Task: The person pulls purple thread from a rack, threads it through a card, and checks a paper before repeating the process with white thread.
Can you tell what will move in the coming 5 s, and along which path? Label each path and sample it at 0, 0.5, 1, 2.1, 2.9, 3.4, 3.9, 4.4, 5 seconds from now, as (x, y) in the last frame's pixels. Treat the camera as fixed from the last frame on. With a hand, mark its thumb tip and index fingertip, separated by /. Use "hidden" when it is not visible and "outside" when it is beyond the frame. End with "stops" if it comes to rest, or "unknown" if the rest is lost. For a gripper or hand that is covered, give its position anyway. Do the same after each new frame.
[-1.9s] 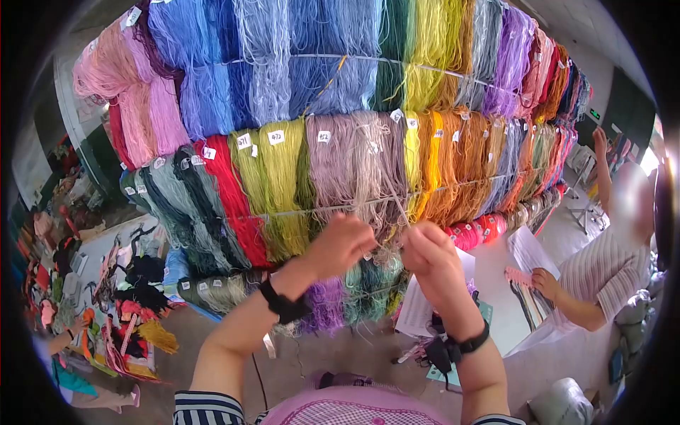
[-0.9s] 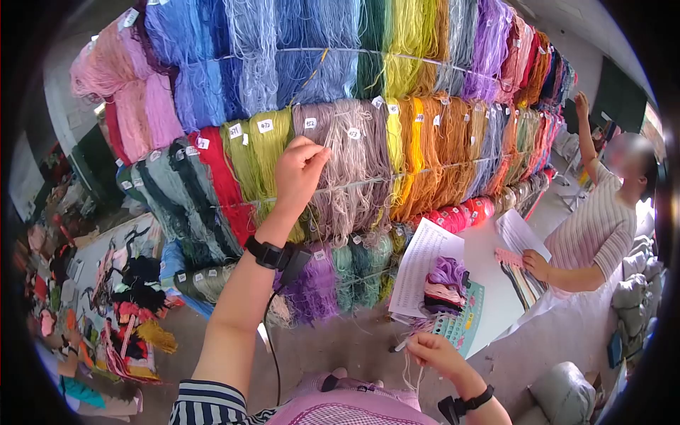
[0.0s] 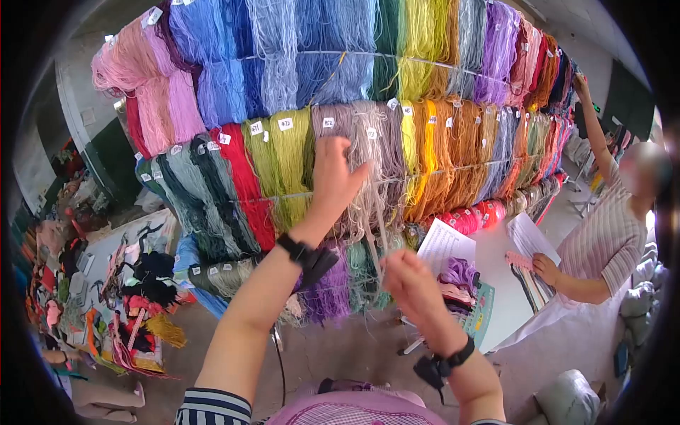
pale beige thread bundle: (379, 250) (410, 396) (392, 278) (430, 424) outside (406, 356) (431, 361) (427, 348) (437, 343)
left hand: (364, 163)/(349, 149) (351, 152)/(347, 155) (371, 223)/(368, 231) (385, 220)/(381, 217) (267, 373)/(266, 370) (406, 340)/(399, 346) (391, 357)/(400, 355) (428, 331)/(440, 341) (439, 338)/(448, 340)
right hand: (393, 257)/(386, 263) (423, 384)/(419, 387) (408, 255)/(394, 244) outside outside (423, 362)/(413, 371) (440, 356)/(426, 359) (439, 353)/(433, 354) (450, 350)/(442, 349)

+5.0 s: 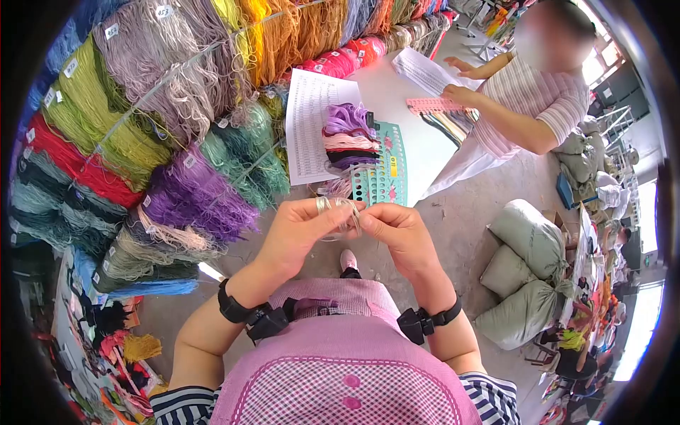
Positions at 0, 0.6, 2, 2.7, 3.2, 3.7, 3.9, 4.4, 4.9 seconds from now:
pale beige thread bundle: (342, 216) (350, 207) (343, 203) (342, 208) (348, 198) (381, 250) (444, 285) (476, 206) (371, 177)
left hand: (340, 208)/(357, 205) (344, 182)/(368, 188) (335, 175)/(357, 184) (331, 185)/(351, 187) (331, 192)/(347, 186) (175, 256)/(177, 260) (141, 288)/(146, 291) (270, 219)/(282, 222) (344, 177)/(344, 171)
right hand: (365, 220)/(354, 221) (371, 205)/(359, 206) (373, 191)/(360, 197) (360, 203)/(352, 203) (353, 200)/(347, 198) (493, 215)/(492, 222) (537, 231)/(540, 233) (461, 185)/(461, 185) (375, 174)/(375, 175)

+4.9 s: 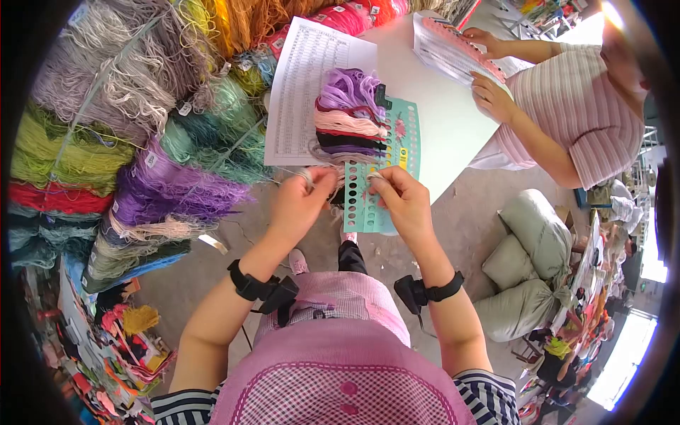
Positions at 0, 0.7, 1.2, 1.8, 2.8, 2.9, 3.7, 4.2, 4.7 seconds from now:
teal thread organizer card with threads: (391, 159) (396, 157) (396, 164) (398, 164) (395, 167) (394, 168) (400, 190) (414, 177) (403, 175)
pale beige thread bundle: (371, 178) (374, 184) (356, 182) (290, 192) (274, 199) (331, 186) (354, 183) (344, 185) (346, 175)
pale beige thread bundle: (307, 178) (336, 175) (308, 199) hidden hidden hidden (328, 186) (291, 175) (309, 163)
left hand: (333, 181)/(335, 168) (361, 181)/(367, 180) (322, 185)/(339, 177) (214, 186)/(224, 200) (201, 210)/(205, 209) (278, 220)/(284, 212) (355, 190)/(357, 196) (324, 188)/(318, 194) (340, 175)/(342, 163)
right hand: (376, 180)/(375, 180) (366, 194)/(374, 179) (367, 195)/(376, 178) (371, 182)/(376, 172) (363, 212)/(365, 176) (367, 211)/(372, 175) (401, 190)/(399, 171) (410, 181)/(413, 160) (408, 176)/(407, 159)

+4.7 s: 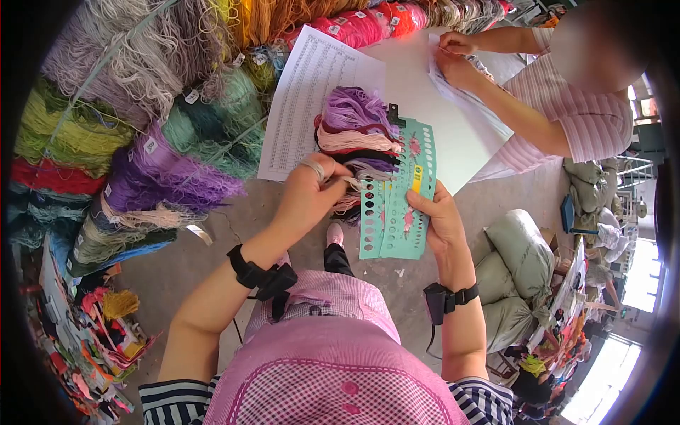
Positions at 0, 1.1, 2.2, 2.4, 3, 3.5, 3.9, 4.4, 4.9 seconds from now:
teal thread organizer card with threads: (402, 188) (407, 166) stops
pale beige thread bundle: (314, 169) (291, 228) (139, 301) (128, 283) (103, 199) (121, 174) (150, 129) (140, 83) (90, 87)
left hand: (345, 184)/(347, 172) (245, 196)/(316, 192) (128, 293)/(138, 278) (119, 281)/(125, 263) (68, 200)/(108, 168) (78, 144)/(110, 117) unknown
right hand: (410, 193)/(410, 175) (343, 222)/(338, 212) (147, 308)/(145, 293) (137, 289)/(137, 276) (105, 226)/(108, 210) (112, 154)/(114, 153) (149, 78)/(147, 93) (127, 42)/(122, 56) unknown

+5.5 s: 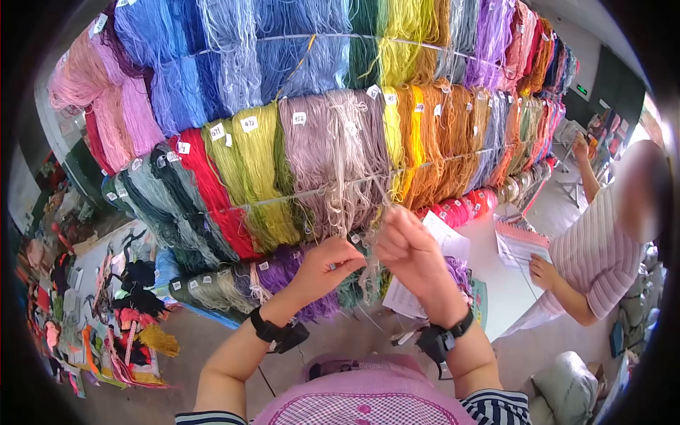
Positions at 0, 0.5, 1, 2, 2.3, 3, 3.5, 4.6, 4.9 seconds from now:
teal thread organizer card with threads: (478, 305) (478, 305) (478, 305) (503, 294) (500, 296) (499, 304) (502, 305) (482, 315) (478, 316)
pale beige thread bundle: (377, 244) (486, 394) (517, 422) (454, 327) (460, 329) (441, 319) (446, 326) (437, 310) (422, 307)
left hand: (359, 261)/(360, 259) (354, 330)/(355, 328) (460, 333)/(457, 338) (458, 320)/(463, 317) (463, 320)/(465, 322) (444, 309)/(448, 313) (460, 321)/(467, 321) (437, 296)/(446, 313) (411, 280)/(418, 292)
right hand: (399, 217)/(394, 222) (535, 405)/(532, 412) (527, 367)/(528, 365) (467, 321)/(471, 316) (466, 328)/(468, 322) (462, 327)/(462, 321) (462, 325)/(464, 319) (467, 315)/(463, 319) (461, 326)/(463, 320)

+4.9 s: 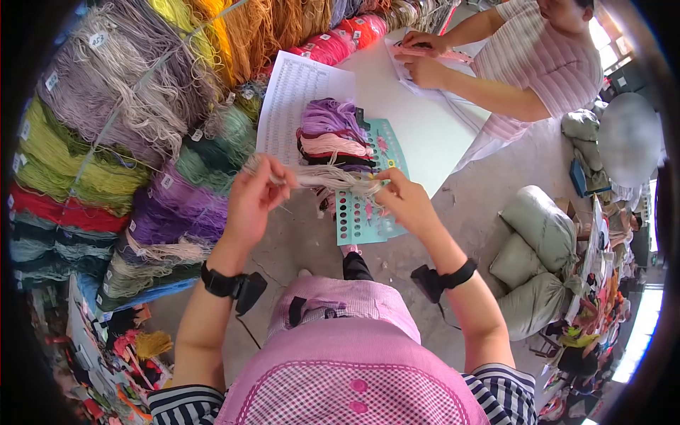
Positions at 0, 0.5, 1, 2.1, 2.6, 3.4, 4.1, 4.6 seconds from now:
teal thread organizer card with threads: (373, 181) (373, 178) (382, 176) (264, 296) stops
pale beige thread bundle: (319, 178) (265, 175) (284, 195) stops
pale beige thread bundle: hidden hidden hidden (69, 94) (116, 157) (349, 239) (268, 271) (227, 259)
left hand: (259, 157)/(278, 168) (165, 161)/(170, 189) (109, 113)/(117, 104) (64, 108)/(79, 103) (147, 194)/(148, 189) (106, 84)/(120, 72) (240, 253)/(289, 240) (214, 256)/(236, 241)
right hand: (373, 192)/(378, 180) (348, 204)/(364, 175) (380, 193)/(395, 167) (202, 189)/(206, 174) (107, 144)/(116, 136) (394, 280)/(393, 282) (285, 275)/(277, 268) (250, 272)/(244, 262)

